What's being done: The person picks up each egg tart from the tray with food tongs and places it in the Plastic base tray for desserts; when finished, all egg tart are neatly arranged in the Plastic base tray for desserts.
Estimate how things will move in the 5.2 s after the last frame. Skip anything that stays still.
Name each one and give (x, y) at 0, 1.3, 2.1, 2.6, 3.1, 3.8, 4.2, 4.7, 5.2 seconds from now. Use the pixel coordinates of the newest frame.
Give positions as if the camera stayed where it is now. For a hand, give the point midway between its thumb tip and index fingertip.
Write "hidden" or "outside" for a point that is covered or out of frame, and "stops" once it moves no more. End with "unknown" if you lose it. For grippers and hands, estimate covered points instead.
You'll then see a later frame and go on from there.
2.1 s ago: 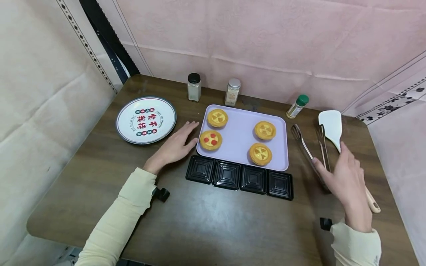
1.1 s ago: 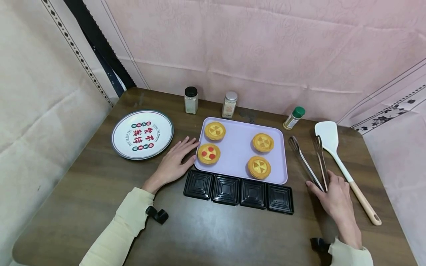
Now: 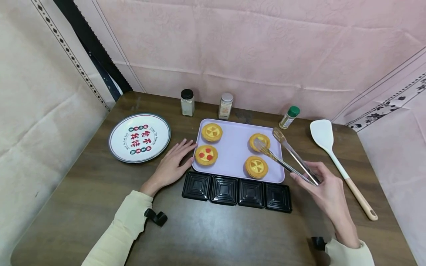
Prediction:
metal food tongs: (288, 159) (281, 156) (228, 191) (231, 190) (287, 179) (284, 186) stops
yellow egg tart: (259, 143) (253, 138) (196, 183) stops
right hand: (298, 170) (292, 169) (240, 198) (245, 198) (297, 191) (294, 197) stops

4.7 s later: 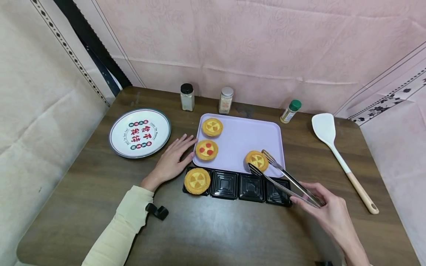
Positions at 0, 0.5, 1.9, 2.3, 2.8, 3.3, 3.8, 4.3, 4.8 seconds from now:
metal food tongs: (286, 182) (285, 182) (258, 195) (265, 190) (239, 134) (232, 135) (232, 135) (232, 135) (235, 133)
yellow egg tart: (256, 161) (256, 162) (224, 182) stops
right hand: (295, 193) (295, 194) (270, 204) (277, 197) (249, 142) (241, 143) (241, 143) (241, 144) (247, 142)

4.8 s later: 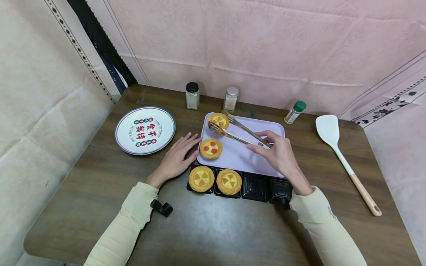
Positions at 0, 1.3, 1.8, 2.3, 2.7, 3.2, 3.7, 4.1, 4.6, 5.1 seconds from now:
metal food tongs: (240, 132) (293, 199) (292, 198) (291, 175) (250, 158) (238, 156) (237, 156) (237, 156) (242, 152) (313, 175)
yellow egg tart: (218, 122) (254, 184) stops
egg tart with red toppings: (211, 149) (211, 149) (211, 149) (211, 149) (211, 149) (211, 149) (211, 149) (210, 147) (214, 141) (274, 153)
right hand: (251, 142) (306, 208) (305, 206) (303, 184) (262, 167) (248, 164) (248, 163) (247, 163) (254, 161) (324, 187)

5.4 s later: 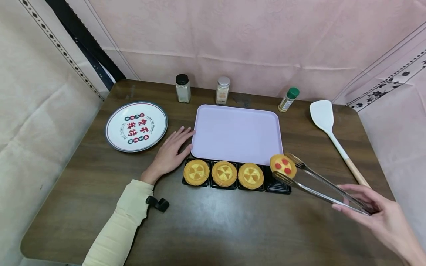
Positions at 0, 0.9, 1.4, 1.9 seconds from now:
metal food tongs: (323, 187) (318, 195) (339, 165) hidden
egg tart with red toppings: (283, 167) (279, 176) stops
right hand: (339, 198) (333, 206) (349, 181) unknown

